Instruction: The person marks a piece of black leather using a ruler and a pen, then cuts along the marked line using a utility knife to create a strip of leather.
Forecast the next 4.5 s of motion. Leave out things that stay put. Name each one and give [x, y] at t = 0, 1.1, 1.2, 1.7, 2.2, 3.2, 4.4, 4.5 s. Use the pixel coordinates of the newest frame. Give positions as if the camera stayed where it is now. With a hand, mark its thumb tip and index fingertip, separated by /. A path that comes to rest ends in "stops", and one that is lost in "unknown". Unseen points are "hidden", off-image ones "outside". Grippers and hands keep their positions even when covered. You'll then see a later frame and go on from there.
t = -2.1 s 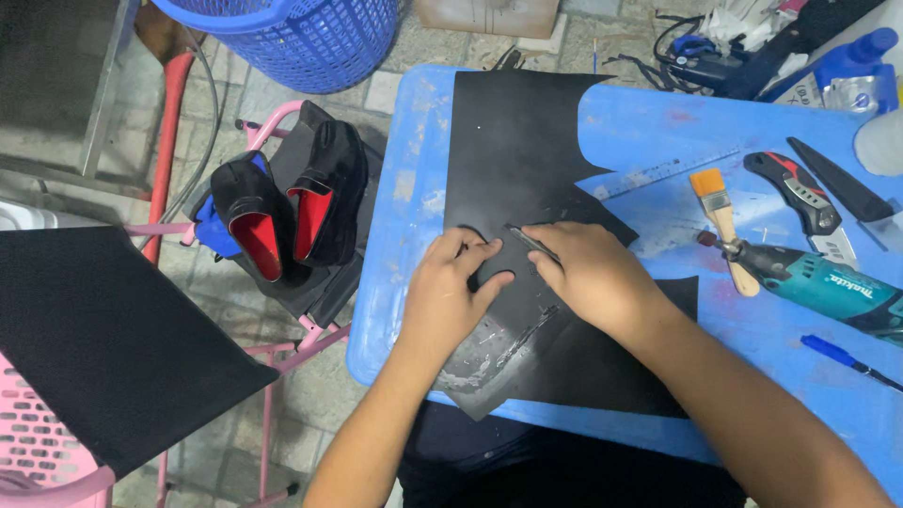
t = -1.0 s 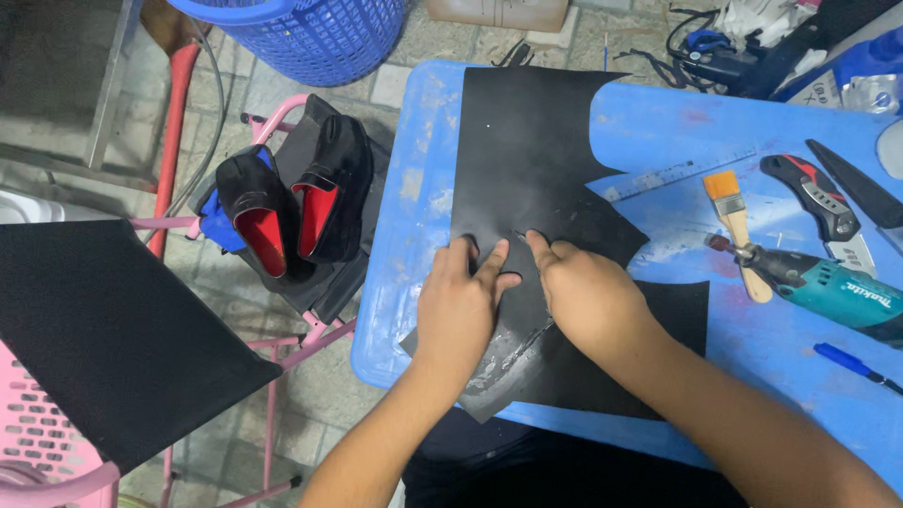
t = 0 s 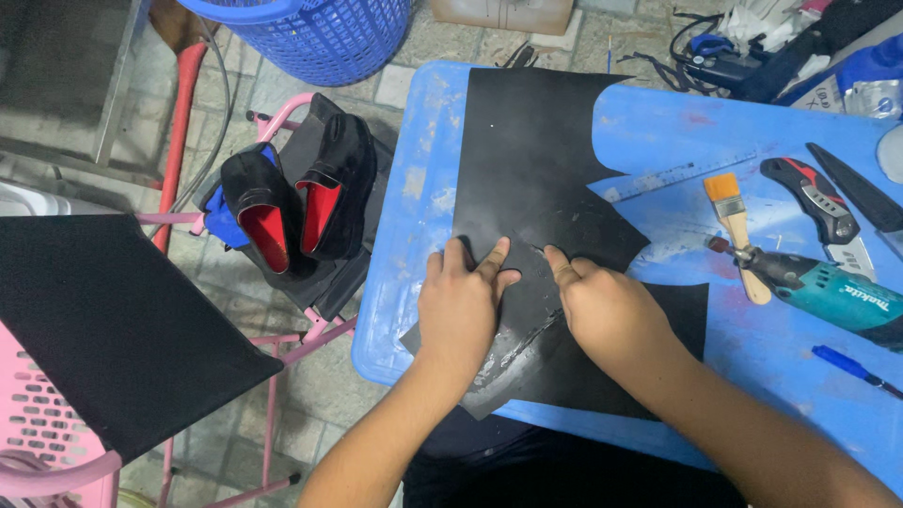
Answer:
small black leather piece: [525, 301] [527, 302] [527, 301] [527, 303] [529, 301] [544, 322] [552, 275] [552, 275]
slim dark utility knife: [543, 253] [567, 275] [567, 276] [573, 283] [581, 286] [606, 278] [636, 279] [658, 277]
left hand: [518, 279]/[504, 240] [518, 278]/[503, 241] [518, 279]/[503, 242] [517, 279]/[504, 243] [521, 276]/[497, 224] [564, 322]/[505, 253] [592, 264]/[595, 244] [581, 256]/[581, 234]
right hand: [571, 291]/[555, 247] [604, 317]/[580, 270] [607, 321]/[582, 270] [609, 325]/[588, 278] [598, 314]/[587, 279] [566, 297]/[576, 242] [577, 292]/[599, 232] [585, 296]/[611, 224]

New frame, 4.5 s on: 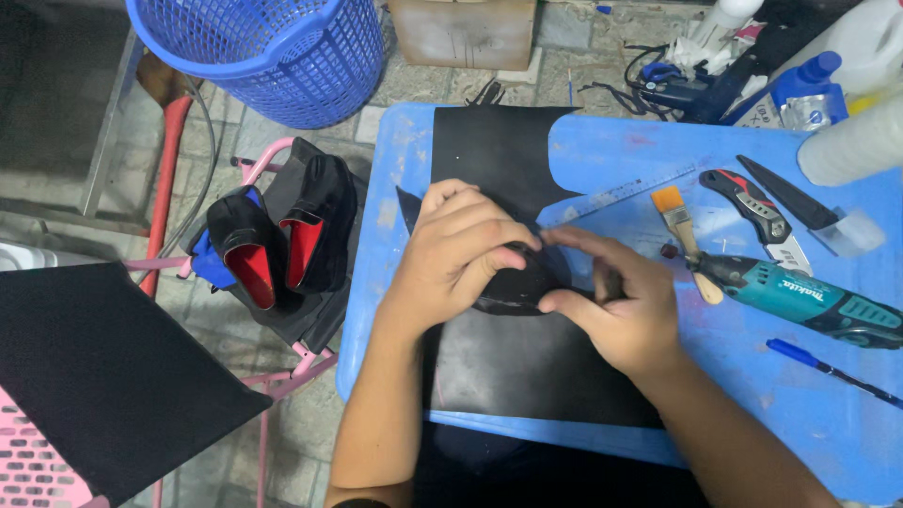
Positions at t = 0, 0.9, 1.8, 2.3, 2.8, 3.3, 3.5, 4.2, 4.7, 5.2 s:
slim dark utility knife: [607, 279] [570, 287] [566, 285] [569, 285] [569, 284] [566, 284] [567, 284] [570, 293] [573, 300] [573, 305]
left hand: [526, 263]/[527, 244] [532, 258]/[535, 250] [535, 257]/[538, 252] [535, 254]/[538, 249] [533, 252]/[539, 248] stops
right hand: [544, 302]/[561, 234] [552, 294]/[555, 252] [552, 296]/[552, 252] [559, 295]/[558, 254] [556, 287]/[554, 259] [558, 293]/[557, 263] [559, 293]/[561, 264] [561, 305]/[561, 269] [565, 315]/[565, 279] [569, 322]/[566, 283]

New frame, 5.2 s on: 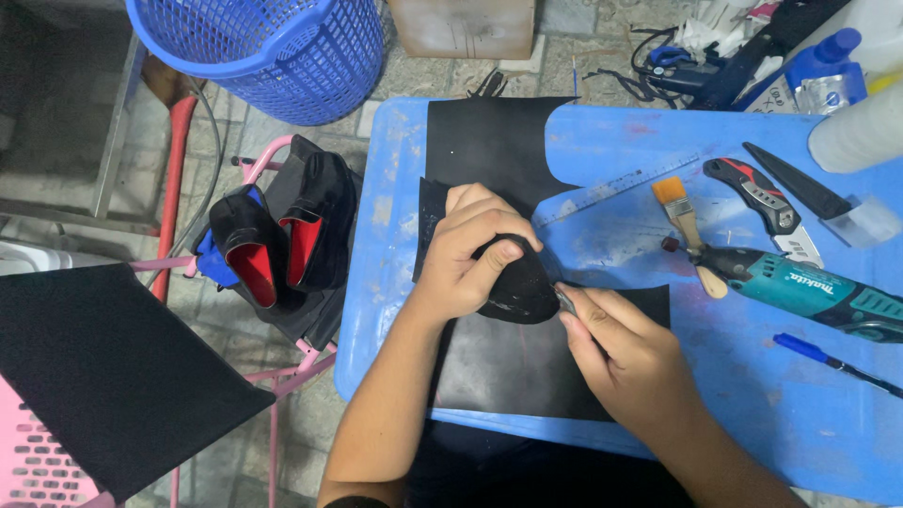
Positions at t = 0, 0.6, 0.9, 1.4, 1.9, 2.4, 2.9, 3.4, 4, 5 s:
small black leather piece: [511, 281] [512, 281] [512, 289] [518, 323] [524, 296] [543, 297] [536, 290] [495, 255] [524, 287] [527, 302]
slim dark utility knife: [569, 305] [569, 309] [604, 326] [628, 270] [600, 276] [611, 242] [627, 247] [623, 277] [601, 280] [498, 204]
left hand: [525, 246]/[529, 245] [523, 247]/[529, 243] [522, 253]/[527, 246] [537, 289]/[539, 243] [545, 283]/[533, 277] [563, 275]/[541, 267] [552, 280]/[525, 267] [468, 207]/[463, 179] [480, 290]/[462, 240] [503, 282]/[467, 210]
right hand: [564, 322]/[561, 283] [566, 328]/[564, 292] [581, 323]/[577, 295] [553, 300]/[554, 236] [554, 278]/[553, 274] [564, 249]/[560, 263] [563, 252]/[575, 227] [586, 253]/[580, 224] [570, 295]/[568, 244] [500, 212]/[500, 195]

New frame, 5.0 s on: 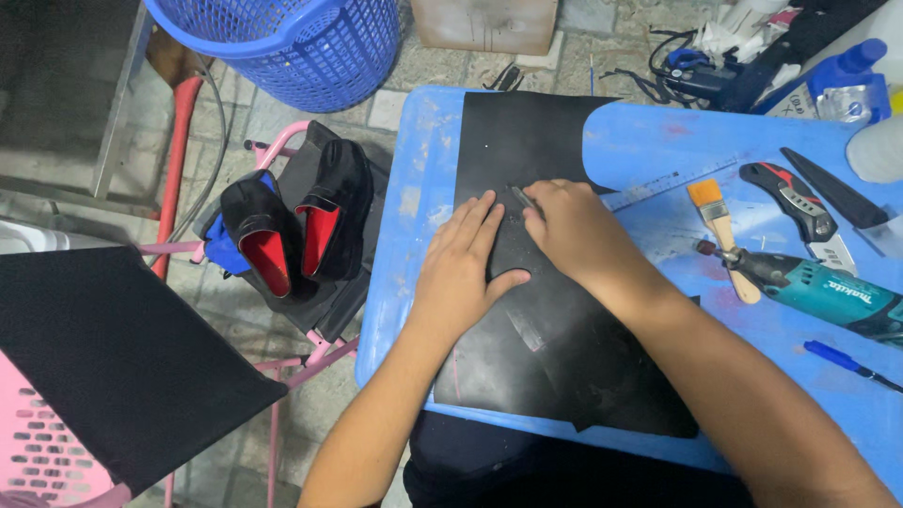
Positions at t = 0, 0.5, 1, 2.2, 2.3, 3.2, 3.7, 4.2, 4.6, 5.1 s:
small black leather piece: [553, 303] [548, 305] [545, 305] [543, 303] [543, 302] [550, 304] [550, 308] [550, 307] [549, 304] [567, 316]
slim dark utility knife: [526, 202] [521, 206] [515, 205] [538, 235] [542, 243] [566, 280] [583, 309] [598, 332] [599, 336] [664, 287]
left hand: [528, 282]/[496, 206] [524, 283]/[494, 207] [525, 281]/[491, 207] [527, 277]/[492, 204] [528, 276]/[493, 203] [525, 277]/[492, 206] [525, 277]/[491, 209] [525, 279]/[491, 211] [524, 280]/[490, 208] [517, 237]/[514, 211]
right hand: [528, 210]/[528, 193] [522, 215]/[517, 193] [519, 220]/[516, 198] [548, 259]/[545, 237] [551, 267]/[549, 243] [573, 304]/[570, 279] [590, 335]/[588, 306] [606, 363]/[605, 333] [607, 371]/[608, 345] [629, 290]/[639, 260]

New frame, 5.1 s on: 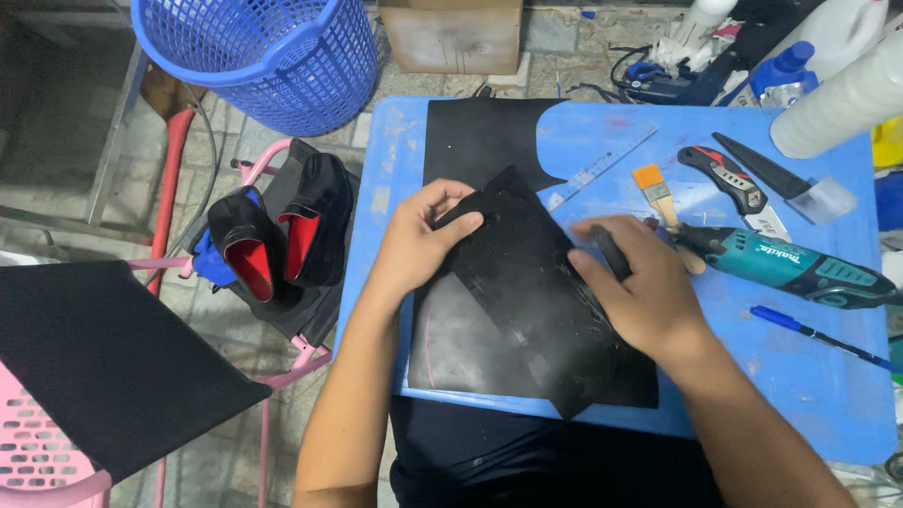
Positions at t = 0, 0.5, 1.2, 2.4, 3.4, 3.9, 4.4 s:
small black leather piece: [529, 289] [527, 267] [529, 262] [537, 232] [543, 253] [530, 252] [517, 245]
slim dark utility knife: [610, 253] [612, 216] [580, 261] [674, 255] [656, 263] [616, 257] [502, 253]
left hand: [481, 222]/[478, 199] [474, 208]/[491, 194] [564, 272]/[524, 202] [521, 299]/[489, 195] [505, 265]/[490, 249] stops
right hand: [579, 258]/[586, 231] [563, 211]/[569, 187] [561, 243]/[586, 226] [637, 249]/[634, 224] [616, 267]/[618, 242] [590, 279]/[609, 236] [520, 277]/[502, 246]

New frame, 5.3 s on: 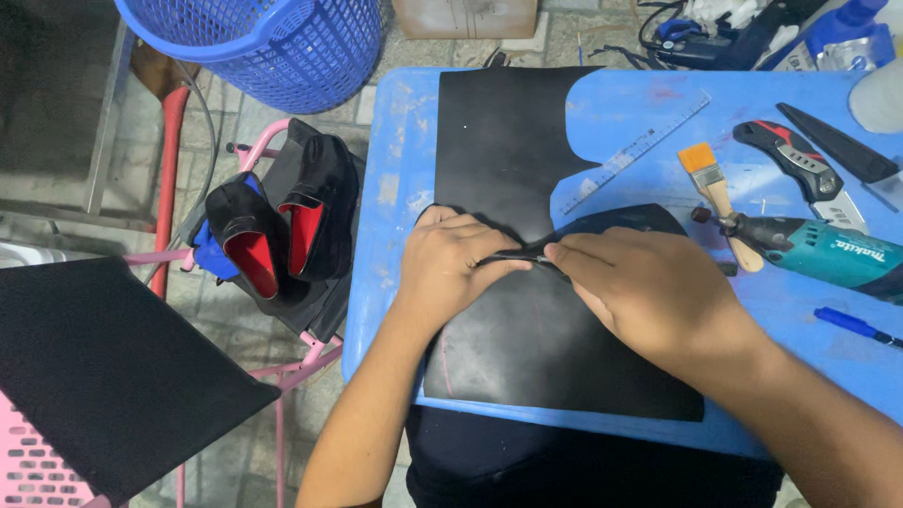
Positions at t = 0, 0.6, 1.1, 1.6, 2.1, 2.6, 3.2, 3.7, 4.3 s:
slim dark utility knife: [553, 260] [579, 266] [599, 267] [584, 272] [587, 278] [590, 279] stops
left hand: [528, 268]/[511, 253] [529, 272]/[512, 254] [535, 275]/[540, 236] [565, 281]/[556, 256] stops
right hand: [575, 288]/[554, 254] [602, 289]/[582, 258] [572, 287]/[582, 246] [573, 285]/[574, 262] [599, 299]/[594, 274] [604, 299]/[599, 273] [599, 299]/[600, 275] [605, 306]/[602, 277] [607, 298]/[606, 277]

